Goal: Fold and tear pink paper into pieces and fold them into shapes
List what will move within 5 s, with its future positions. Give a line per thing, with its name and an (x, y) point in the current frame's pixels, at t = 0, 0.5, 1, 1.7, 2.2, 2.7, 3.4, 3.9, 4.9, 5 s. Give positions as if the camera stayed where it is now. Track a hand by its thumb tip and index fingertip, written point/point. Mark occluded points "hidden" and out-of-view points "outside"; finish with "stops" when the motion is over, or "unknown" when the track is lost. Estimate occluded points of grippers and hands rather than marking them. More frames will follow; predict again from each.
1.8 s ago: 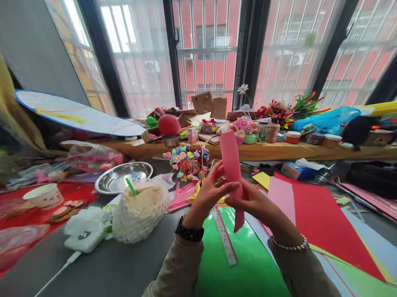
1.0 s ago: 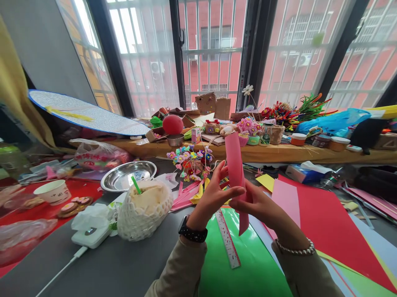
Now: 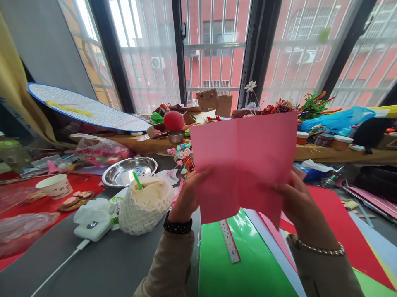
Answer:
creased pink paper sheet: (241, 165) (242, 166) (237, 178) (254, 196) (256, 196) (258, 200) (262, 200) (262, 201) (266, 201) (265, 200)
left hand: (211, 167)/(215, 166) (210, 163)/(191, 146) (216, 169)/(215, 169) (247, 184)/(250, 180) (252, 186)/(251, 183) (254, 186)/(252, 186) (256, 189)/(256, 186) (257, 190)/(256, 186) (258, 195)/(260, 190) (258, 195)/(260, 190)
right hand: (267, 181)/(263, 165) (276, 176)/(271, 168) (264, 174)/(285, 145) (257, 186)/(250, 179) (259, 186)/(255, 180) (258, 186)/(255, 182) (263, 188)/(259, 186) (263, 188)/(260, 186) (269, 193)/(263, 190) (270, 192)/(264, 189)

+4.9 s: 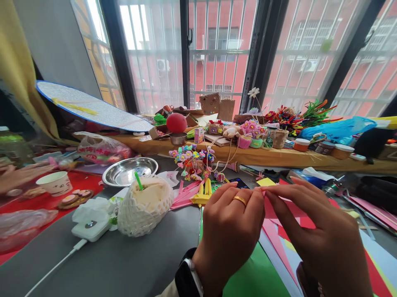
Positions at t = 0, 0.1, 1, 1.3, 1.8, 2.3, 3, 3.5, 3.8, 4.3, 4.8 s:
creased pink paper sheet: (269, 208) (269, 207) (276, 210) (276, 209) (277, 208) (257, 238) (255, 267) stops
left hand: (261, 201)/(263, 197) (261, 201)/(264, 196) (266, 208)/(270, 200) (266, 207)/(271, 199) (267, 208)/(272, 199) (255, 209)/(257, 212) (254, 217)/(257, 221) (255, 218)/(258, 223) (254, 217)/(257, 222) (255, 222)/(245, 225) (254, 220)/(246, 223)
right hand: (273, 200)/(267, 197) (274, 199)/(268, 196) (282, 206)/(273, 204) (280, 204)/(272, 201) (283, 206)/(272, 198) (277, 215)/(274, 213) (268, 214)/(266, 217) (267, 215)/(268, 219) (269, 215)/(269, 220) stops

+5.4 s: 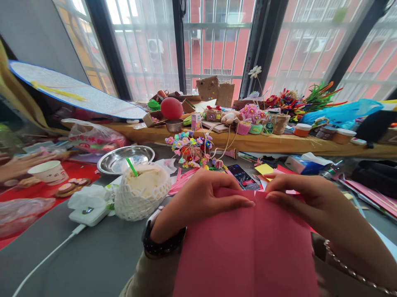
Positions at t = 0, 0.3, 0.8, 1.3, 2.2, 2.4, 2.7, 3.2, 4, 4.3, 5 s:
creased pink paper sheet: (253, 246) (254, 246) (238, 234) (239, 199) (260, 185) (260, 185) (258, 186) (257, 190) (252, 174) (252, 174) (225, 147)
left hand: (251, 203)/(243, 206) (251, 203)/(242, 206) (241, 188)/(236, 194) (222, 162)/(189, 124) (223, 156)/(223, 163) (220, 155)/(223, 161) (218, 156)/(221, 161) (216, 155)/(219, 163) (210, 148)/(213, 153) (208, 149)/(210, 152) (194, 144)/(195, 141)
right hand: (267, 195)/(269, 205) (268, 196)/(269, 204) (281, 182)/(277, 171) (279, 167)/(276, 170) (306, 161)/(298, 158) (306, 159)/(297, 159) (304, 160)/(296, 158) (299, 160)/(290, 158) (296, 163)/(288, 159) (295, 162)/(288, 158) (273, 166)/(268, 160)

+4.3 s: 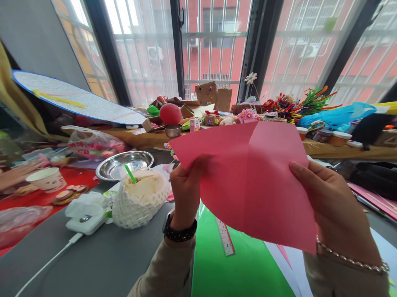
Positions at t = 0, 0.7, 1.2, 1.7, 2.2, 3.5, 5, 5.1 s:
creased pink paper sheet: (248, 180) (222, 153) (216, 165) (253, 162) (259, 207) (276, 213) (249, 235) (248, 228)
left hand: (205, 156)/(207, 159) (191, 151)/(193, 147) (190, 152)/(193, 149) (196, 156)/(177, 136) (254, 190)/(256, 188) (260, 195)/(265, 197) (249, 191)/(251, 192) (245, 184)/(247, 186)
right hand: (290, 167)/(283, 163) (269, 171)/(265, 165) (247, 184)/(244, 189) (283, 163)/(281, 164) (264, 193)/(258, 190) (282, 199)/(269, 195) (279, 193)/(271, 184) (283, 183)/(280, 163)

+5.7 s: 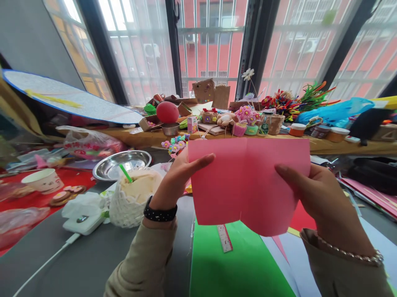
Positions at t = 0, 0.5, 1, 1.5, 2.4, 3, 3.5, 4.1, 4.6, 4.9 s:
creased pink paper sheet: (245, 183) (250, 191) (249, 195) (252, 200) (253, 203) (253, 203) (249, 196) (249, 191) (246, 192) (248, 197)
left hand: (217, 157)/(213, 144) (221, 159)/(220, 157) (220, 157)/(220, 157) (222, 159)/(222, 160) (221, 160)/(224, 160) (221, 159)/(224, 159) (221, 158)/(221, 158) (219, 162)/(221, 158) (223, 166)/(223, 164) (223, 161)/(223, 159)
right hand: (278, 168)/(275, 172) (286, 164)/(280, 165) (283, 163)/(278, 170) (283, 162)/(279, 166) (284, 163)/(280, 164) (283, 161)/(279, 163) (280, 163)/(278, 163) (284, 164)/(282, 164) (282, 167)/(278, 170) (284, 167)/(280, 170)

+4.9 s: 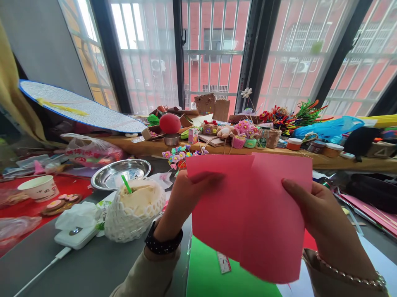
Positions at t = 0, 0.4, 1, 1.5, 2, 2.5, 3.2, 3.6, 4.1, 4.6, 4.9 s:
creased pink paper sheet: (247, 212) (251, 216) (249, 217) (253, 220) (252, 222) (254, 221) (247, 205) (245, 214) (245, 221) (246, 224) (245, 220)
left hand: (223, 176)/(223, 173) (221, 175)/(223, 172) (227, 177)/(226, 178) (222, 177)/(222, 176) (226, 177)/(225, 176) (226, 178)/(226, 174) (215, 171)/(205, 153) (228, 204)/(223, 190) (221, 207)/(224, 204) stops
right hand: (282, 183)/(277, 186) (285, 183)/(281, 185) (284, 186)/(280, 188) (284, 183)/(280, 184) (283, 182)/(279, 186) (285, 180)/(281, 182) (277, 184)/(275, 191) (270, 193)/(274, 207) (266, 194)/(271, 208) (267, 191)/(269, 203) (267, 192)/(268, 203)

